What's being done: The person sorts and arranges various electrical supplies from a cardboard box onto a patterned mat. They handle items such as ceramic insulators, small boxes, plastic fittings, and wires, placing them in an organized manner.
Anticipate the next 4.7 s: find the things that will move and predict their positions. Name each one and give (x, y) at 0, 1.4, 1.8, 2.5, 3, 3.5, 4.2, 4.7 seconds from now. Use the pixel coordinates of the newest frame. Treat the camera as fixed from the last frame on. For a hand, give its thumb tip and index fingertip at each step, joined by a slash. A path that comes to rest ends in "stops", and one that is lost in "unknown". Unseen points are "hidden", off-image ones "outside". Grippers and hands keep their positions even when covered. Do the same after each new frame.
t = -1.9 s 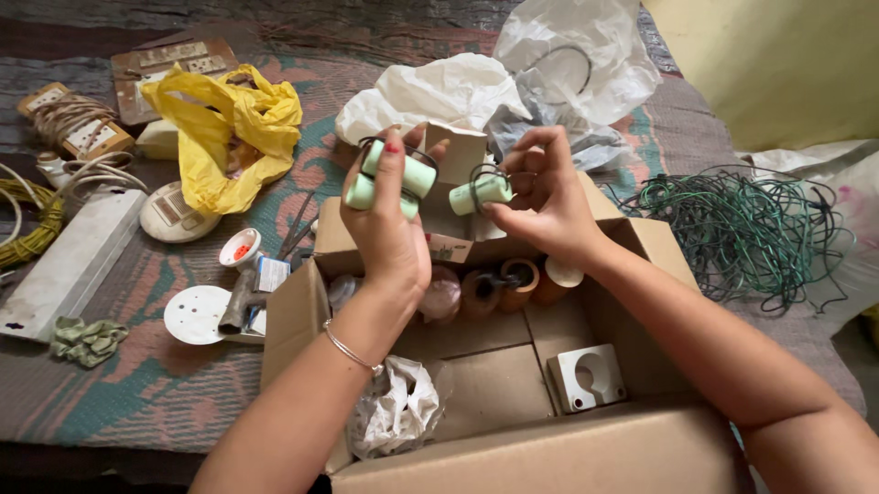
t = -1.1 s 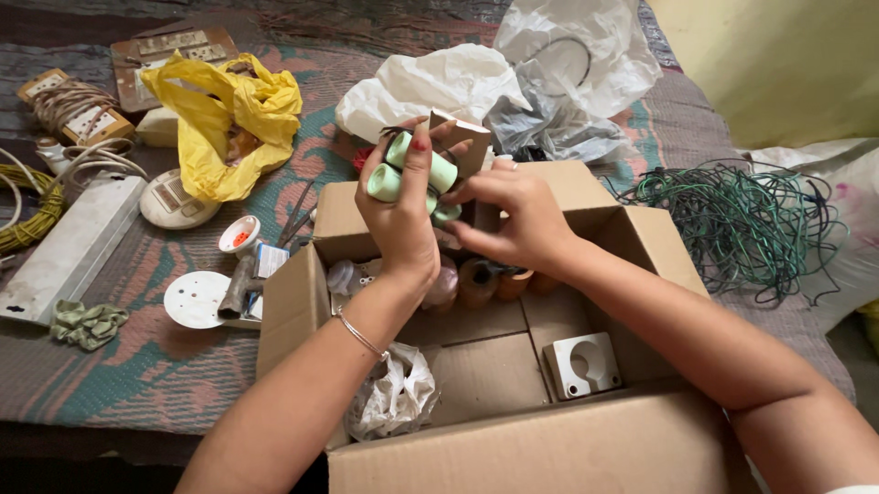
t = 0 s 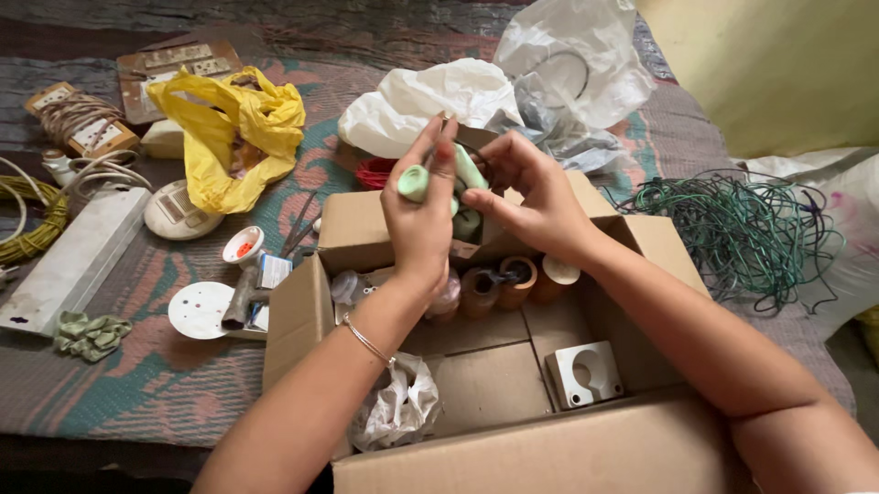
small red and white Havells carton: (470, 199) (458, 185) (442, 145) (465, 176) (463, 174) (457, 163) (464, 173) (465, 166)
light green capacitor: (466, 169) (455, 197) hidden hidden hidden hidden hidden hidden
light green capacitor: (419, 185) (399, 190) (450, 194) (498, 114) (498, 134) (510, 106) (471, 176) hidden
left hand: (479, 122)/(441, 91) (440, 112)/(421, 85) (478, 108)/(458, 75) (451, 109)/(427, 76) (468, 112)/(448, 82) (466, 131)/(444, 106) (441, 137)/(426, 107) (444, 117)/(448, 86)
right hand: (507, 104)/(524, 75) (497, 87)/(529, 47) (529, 90)/(542, 60) (553, 46)/(569, 13) (582, 49)/outside (582, 44)/outside (532, 79)/(560, 34) (542, 63)/(556, 24)

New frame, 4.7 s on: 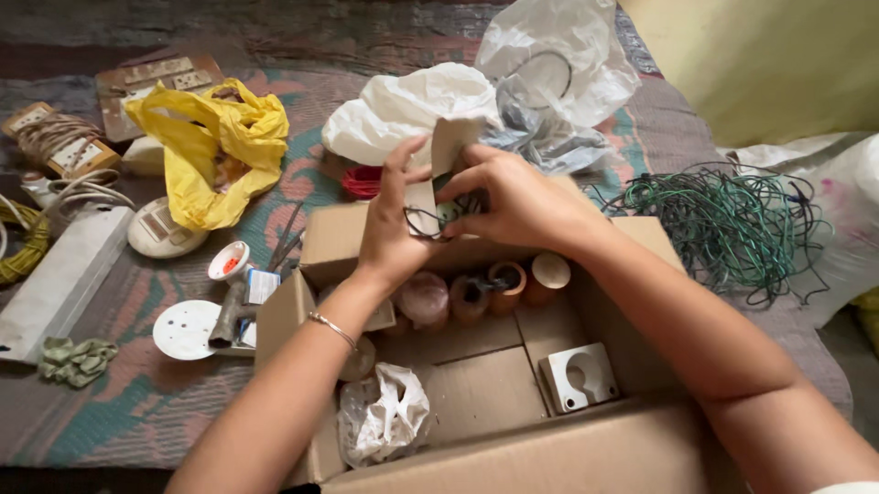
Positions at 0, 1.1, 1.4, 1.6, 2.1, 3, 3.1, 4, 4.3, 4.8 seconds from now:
small red and white Havells carton: (442, 178) (439, 191) (438, 188) (440, 191) (463, 159) (338, 160) (337, 160) (356, 178) (297, 179) (342, 210)
left hand: (423, 129)/(422, 99) (423, 132)/(433, 109) (433, 154)/(418, 125) (440, 142)/(417, 118) (449, 102)/(436, 72) (341, 119)/(329, 96) (335, 118)/(321, 96) (350, 139)/(329, 109) (317, 140)/(271, 117) (315, 154)/(268, 133)
right hand: (512, 74)/(519, 37) (501, 86)/(516, 43) (470, 134)/(497, 109) (487, 110)/(509, 97) (567, 62)/(571, 24) (446, 64)/(441, 11) (454, 44)/outside (430, 60)/(412, 20) (334, 94)/(321, 48) (388, 61)/(361, 6)

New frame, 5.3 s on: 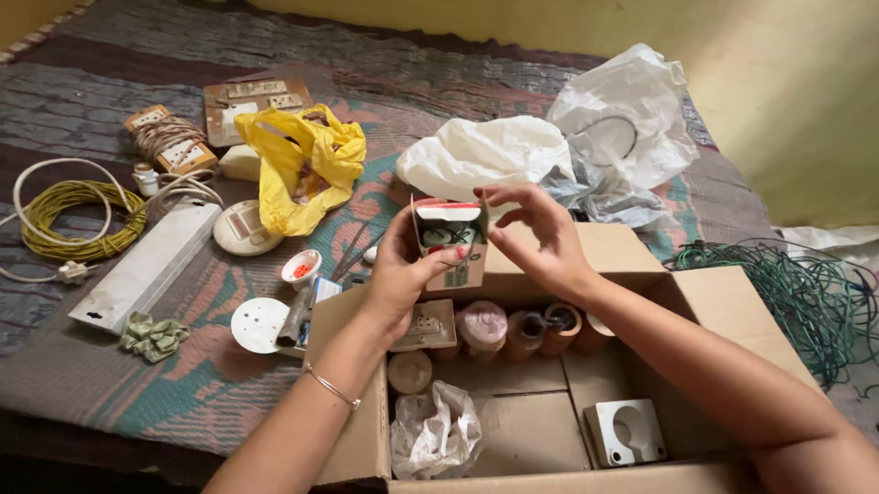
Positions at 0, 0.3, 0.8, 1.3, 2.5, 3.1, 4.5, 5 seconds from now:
small red and white Havells carton: (450, 244) (450, 236) (423, 218) (434, 235) (433, 233) (439, 235) (490, 275) (626, 300)
left hand: (439, 198)/(425, 174) (416, 176)/(408, 152) (405, 182)/(379, 153) (417, 177)/(390, 148) (406, 195)/(399, 166) (418, 200)/(398, 178) (434, 188)/(442, 163) (544, 212)/(543, 186)
right hand: (531, 164)/(522, 134) (529, 143)/(534, 120) (548, 99)/(550, 60) (512, 106)/(501, 74) (525, 101)/(519, 61) (526, 125)/(522, 79) (540, 165)/(574, 135) (641, 213)/(708, 187)

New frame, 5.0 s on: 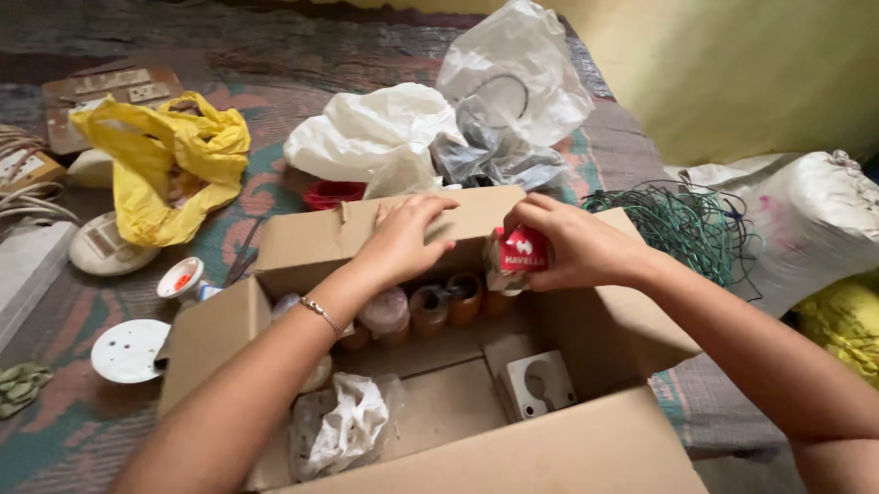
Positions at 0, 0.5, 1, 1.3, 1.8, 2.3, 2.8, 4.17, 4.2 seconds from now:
small red and white Havells carton: (516, 258) (520, 270) (508, 280) (513, 308) (568, 387) (560, 386) (558, 386) hidden hidden
left hand: (438, 178)/(423, 151) (426, 168)/(420, 149) (420, 173)/(412, 153) (425, 176)/(406, 154) (378, 141)/(365, 126) (362, 145)/(360, 113) (373, 139)/(344, 122) (356, 151)/(318, 125) (351, 147)/(313, 121)
right hand: (524, 167)/(570, 132) (513, 189)/(567, 160) (513, 188)/(547, 155) (473, 213)/(535, 167) (556, 274)/(561, 247) (501, 303)/(554, 260) (527, 274)/(565, 247) (346, 126)/(341, 101) (348, 124)/(345, 101)

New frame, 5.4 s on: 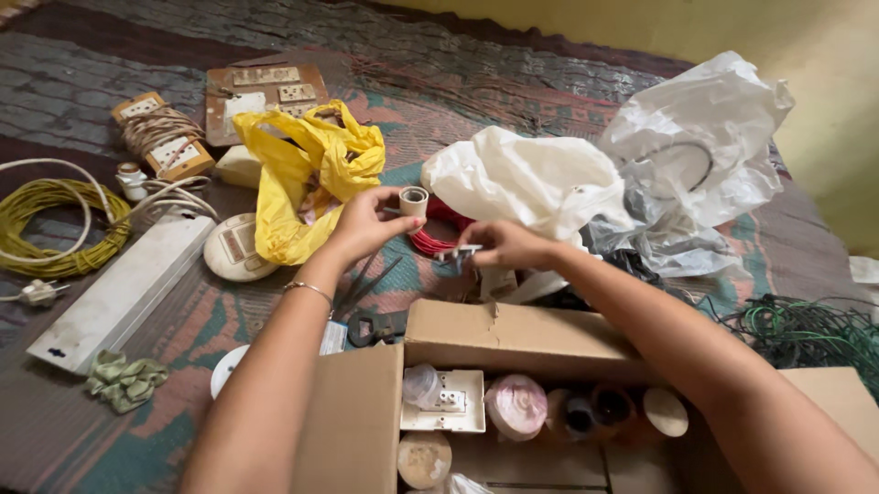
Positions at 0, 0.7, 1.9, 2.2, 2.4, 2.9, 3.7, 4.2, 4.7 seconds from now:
white electrical socket: (457, 255) (592, 398) (703, 488) (667, 466) (655, 458) (662, 438) (690, 480) stops
white cylindrical bulb holder: (412, 203) (503, 268) (507, 281) (506, 278) (510, 288) (513, 289) (497, 409) (610, 449) (730, 440)
left hand: (394, 159)/(389, 139) (458, 193)/(478, 173) (461, 198)/(480, 193) (466, 200)/(485, 186) (462, 200)/(487, 184) (472, 206)/(477, 195) (407, 209)/(380, 211) (449, 230)/(446, 223) (643, 353)/(608, 327)
right hand: (466, 186)/(490, 161) (647, 224)/(686, 215) (685, 348)/(741, 350) (636, 382)/(707, 373) (626, 393)/(673, 392) (627, 395)/(675, 382) (542, 274)/(563, 278) (660, 281)/(713, 283) (744, 300)/(815, 307)

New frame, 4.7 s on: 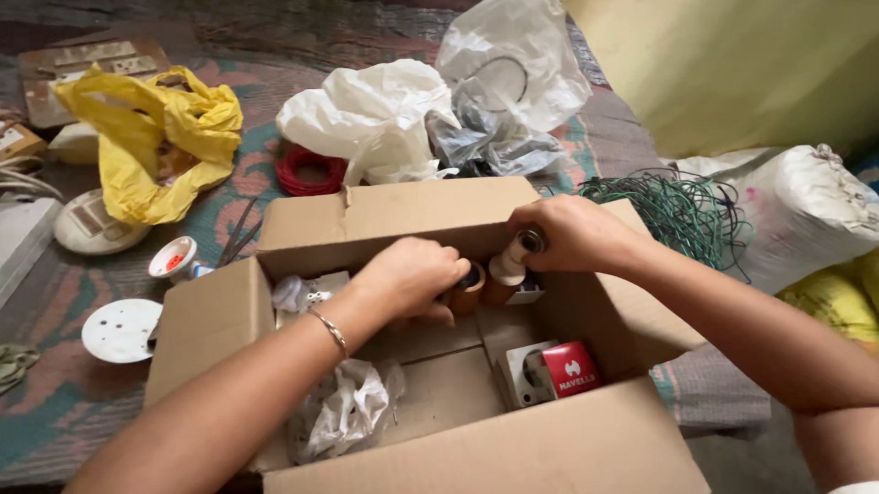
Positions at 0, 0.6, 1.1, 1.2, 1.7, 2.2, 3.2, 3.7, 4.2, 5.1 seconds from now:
white cylindrical bulb holder: (523, 247) (465, 276) (460, 269) stops
small black fitting: (464, 277) (395, 245) (439, 274) (459, 243) (544, 234) (529, 255) hidden hidden hidden hidden
white flared lamp holder with orange label: (173, 259) (173, 259) (173, 259) (173, 259) (173, 259) (173, 259) (173, 259) (173, 259) (168, 262) (248, 201)
left hand: (477, 216)/(428, 186) (321, 99)/(313, 68) (443, 175)/(394, 144) (433, 156)/(395, 125) (443, 170)/(393, 134) (421, 169)/(382, 139) (392, 149)/(340, 124) (234, 172)/(203, 159) (240, 181)/(215, 169) (222, 65)/(204, 12)
right hand: (531, 154)/(546, 130) (478, 171)/(498, 152) (513, 141)/(542, 109) (509, 138)/(546, 110) (548, 151)/(582, 125) (530, 166)/(573, 135) (341, 107)/(326, 82) (396, 102)/(394, 69) (381, 103)/(384, 69) (356, 98)/(350, 64)

